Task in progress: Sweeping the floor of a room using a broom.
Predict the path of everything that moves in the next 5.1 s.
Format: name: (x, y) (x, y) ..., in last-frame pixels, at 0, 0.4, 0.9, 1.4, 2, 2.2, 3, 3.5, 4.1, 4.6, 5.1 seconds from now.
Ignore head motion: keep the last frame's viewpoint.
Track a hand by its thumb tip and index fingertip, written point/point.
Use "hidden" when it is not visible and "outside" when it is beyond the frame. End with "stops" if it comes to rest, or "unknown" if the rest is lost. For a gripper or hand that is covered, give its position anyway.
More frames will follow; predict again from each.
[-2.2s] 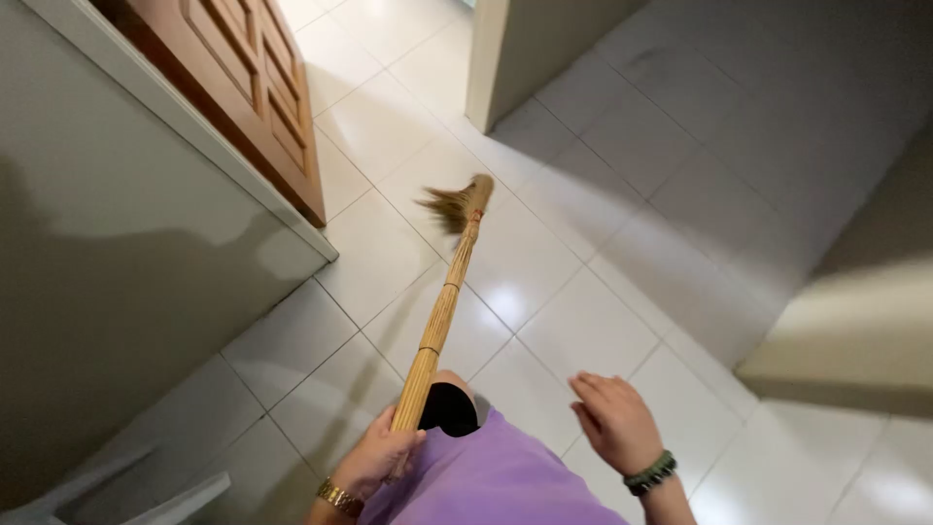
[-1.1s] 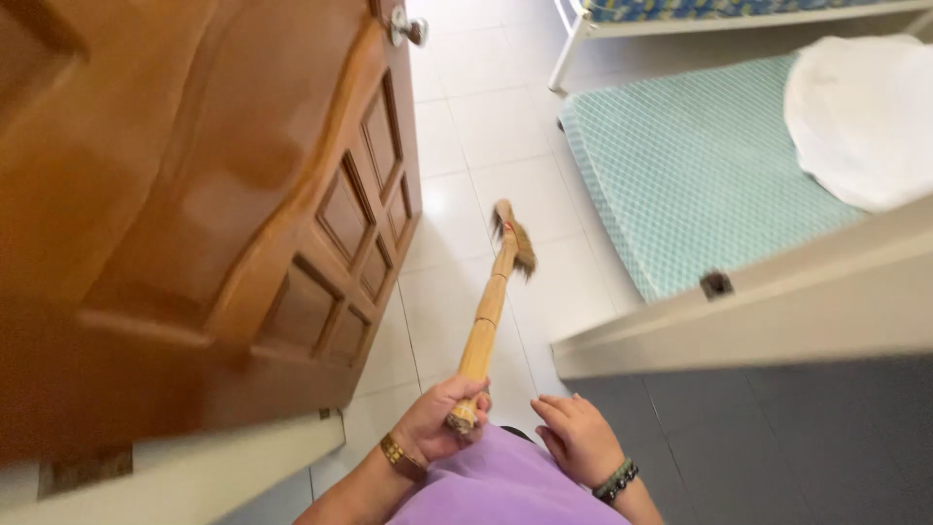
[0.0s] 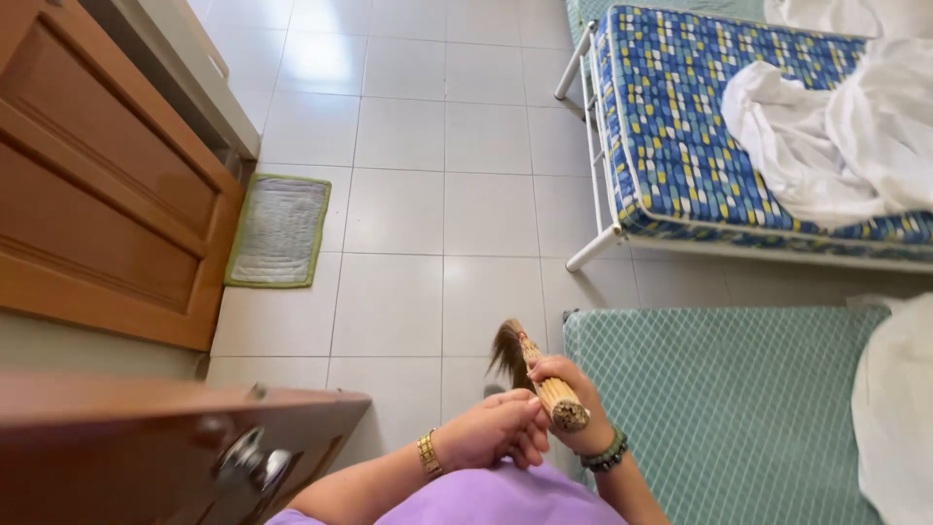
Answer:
straw broom: (534, 363) (513, 181) (459, 41) outside outside outside outside outside outside outside outside
left hand: (533, 401)/(541, 420) (492, 231)/(499, 235) (423, 36)/(429, 41) outside outside outside outside outside outside outside outside
right hand: (527, 404)/(534, 379) (513, 226)/(500, 202) (459, 73)/(457, 59) outside outside outside outside outside outside outside outside

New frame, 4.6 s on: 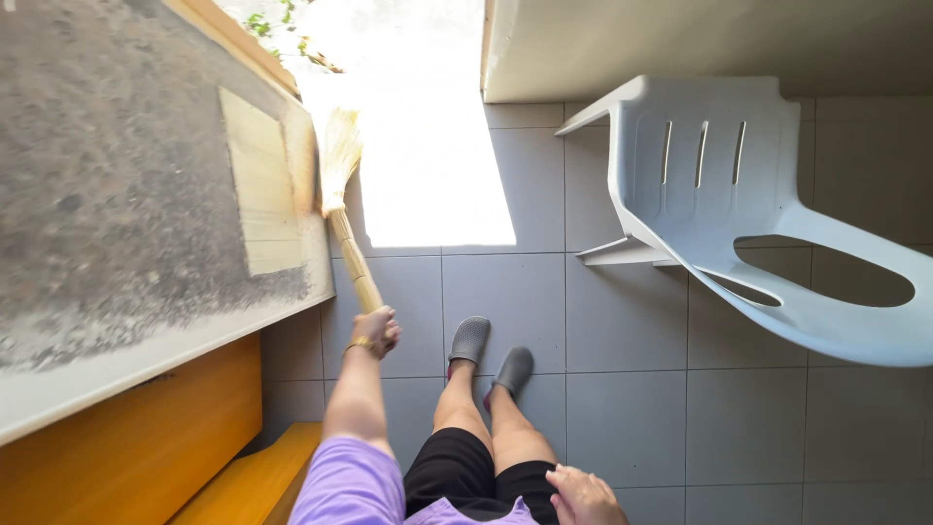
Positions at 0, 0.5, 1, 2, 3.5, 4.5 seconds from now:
straw broom: (344, 233) (527, 267) (348, 232) (600, 425) (499, 464) outside
left hand: (390, 310)/(390, 315) (489, 374)/(486, 372) (330, 363)/(322, 355) (510, 512)/(512, 471) outside outside
right hand: (558, 502)/(550, 476) (547, 477)/(543, 451) (524, 516)/(523, 492) outside outside outside

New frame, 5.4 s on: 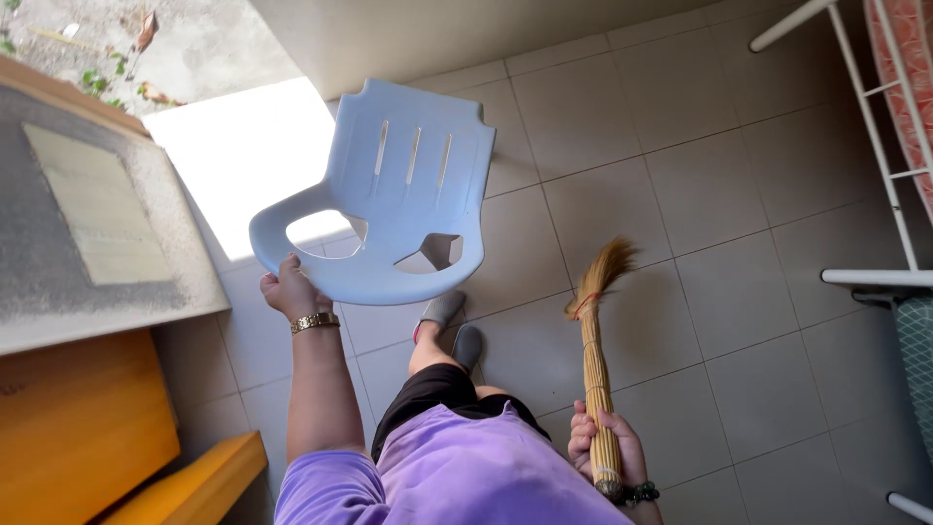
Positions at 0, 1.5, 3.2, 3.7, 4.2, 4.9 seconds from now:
straw broom: (593, 350) (409, 203) (505, 87) (674, 98) (609, 51) outside
light blue plastic chair: (394, 197) (218, 261) stops
left hand: (289, 258)/(280, 265) (368, 316)/(391, 320) (511, 149)/(496, 159) (590, 103)/(586, 119) (598, 124)/(589, 136) outside
right hand: (600, 414)/(580, 404) (395, 294)/(394, 296) (599, 271)/(596, 269) (633, 161)/(632, 159) (689, 129)/(683, 131) (778, 79)/(774, 77)

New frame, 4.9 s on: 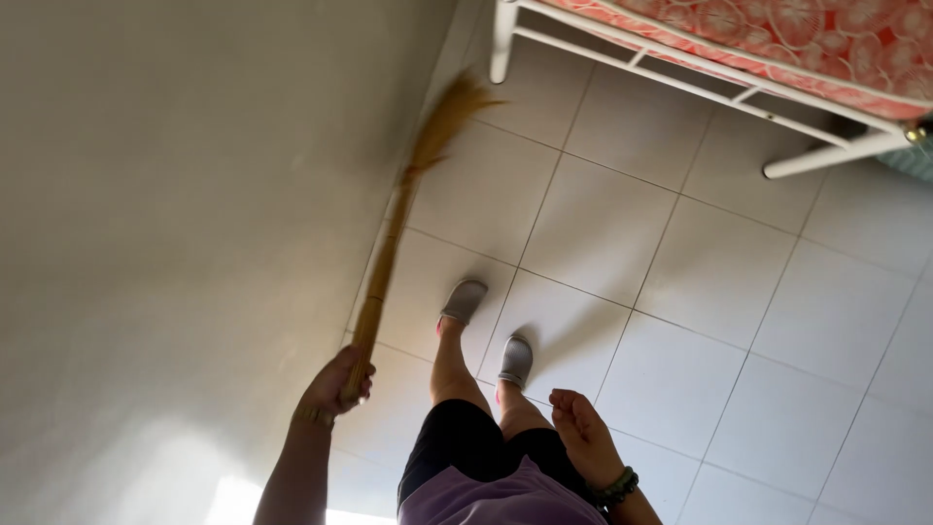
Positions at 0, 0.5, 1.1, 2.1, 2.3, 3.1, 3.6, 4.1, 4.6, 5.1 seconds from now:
straw broom: (397, 226) (587, 182) (479, 108) (725, 90) (668, 68) (823, 152) (726, 318) outside (690, 367) (426, 299)
left hand: (358, 347)/(371, 351) (524, 239)/(525, 252) (472, 174)/(463, 184) (618, 132)/(609, 142) (633, 141)/(627, 148) (699, 137)/(689, 143) (687, 347)/(684, 343) (808, 329)/(804, 334) (657, 232)/(651, 230) (421, 227)/(412, 233)
right hand: (558, 418)/(553, 396) (526, 321)/(526, 301) (609, 292)/(607, 277) (757, 291)/(756, 280) (738, 282)/(736, 274) (710, 313)/(710, 309) (658, 402)/(662, 399) (693, 378)/(706, 393) (656, 290)/(663, 320) (459, 237)/(469, 262)

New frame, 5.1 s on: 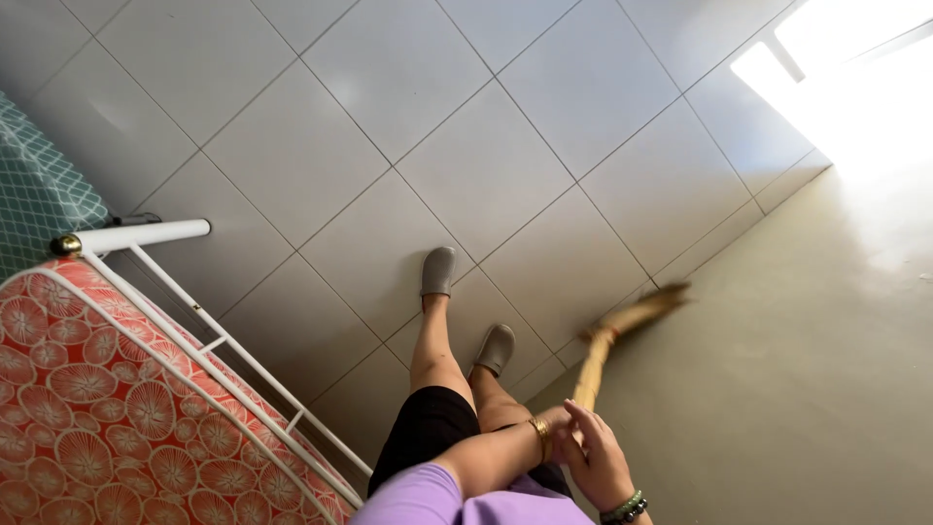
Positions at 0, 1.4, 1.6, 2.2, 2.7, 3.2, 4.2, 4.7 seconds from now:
straw broom: (599, 350) (542, 118) outside outside outside outside outside outside
left hand: (570, 420)/(579, 416) (516, 153)/(515, 154) (448, 22)/(449, 21) (593, 92)/(590, 94) outside outside outside outside
right hand: (562, 436)/(564, 405) (608, 155)/(603, 128) (642, 110)/(636, 84) (667, 49)/(659, 27) outside outside outside outside

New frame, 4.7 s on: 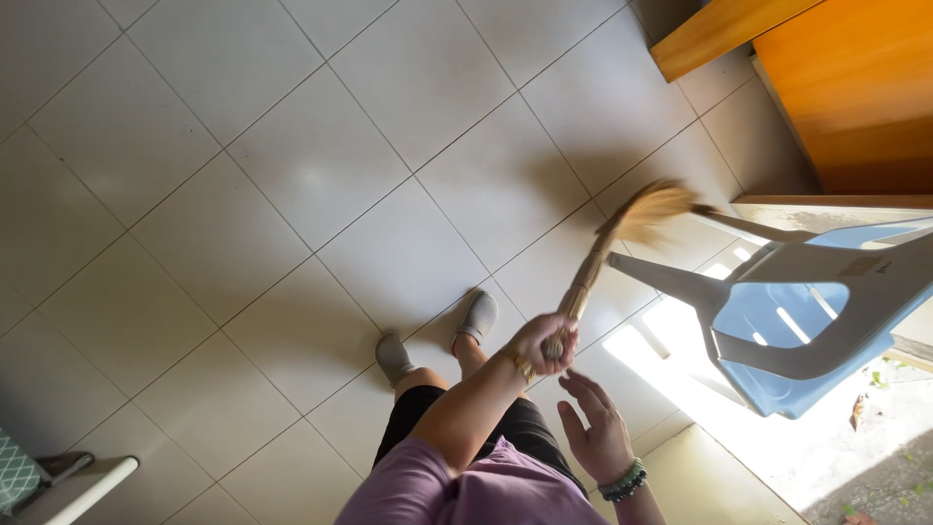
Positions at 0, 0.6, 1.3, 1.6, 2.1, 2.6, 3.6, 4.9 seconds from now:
straw broom: (599, 255) (350, 112) (716, 129) (757, 19) (481, 36) outside outside outside
left hand: (566, 322)/(570, 329) (420, 225)/(421, 231) (708, 174)/(701, 183) (725, 65)/(734, 66) (461, 107)/(476, 110) (577, 61)/(576, 71) outside/(514, 13) outside
right hand: (560, 407)/(564, 376) (555, 309)/(545, 288) (756, 193)/(748, 178) (765, 194)/(757, 177) (706, 125)/(696, 104) (624, 48)/(610, 41) outside outside

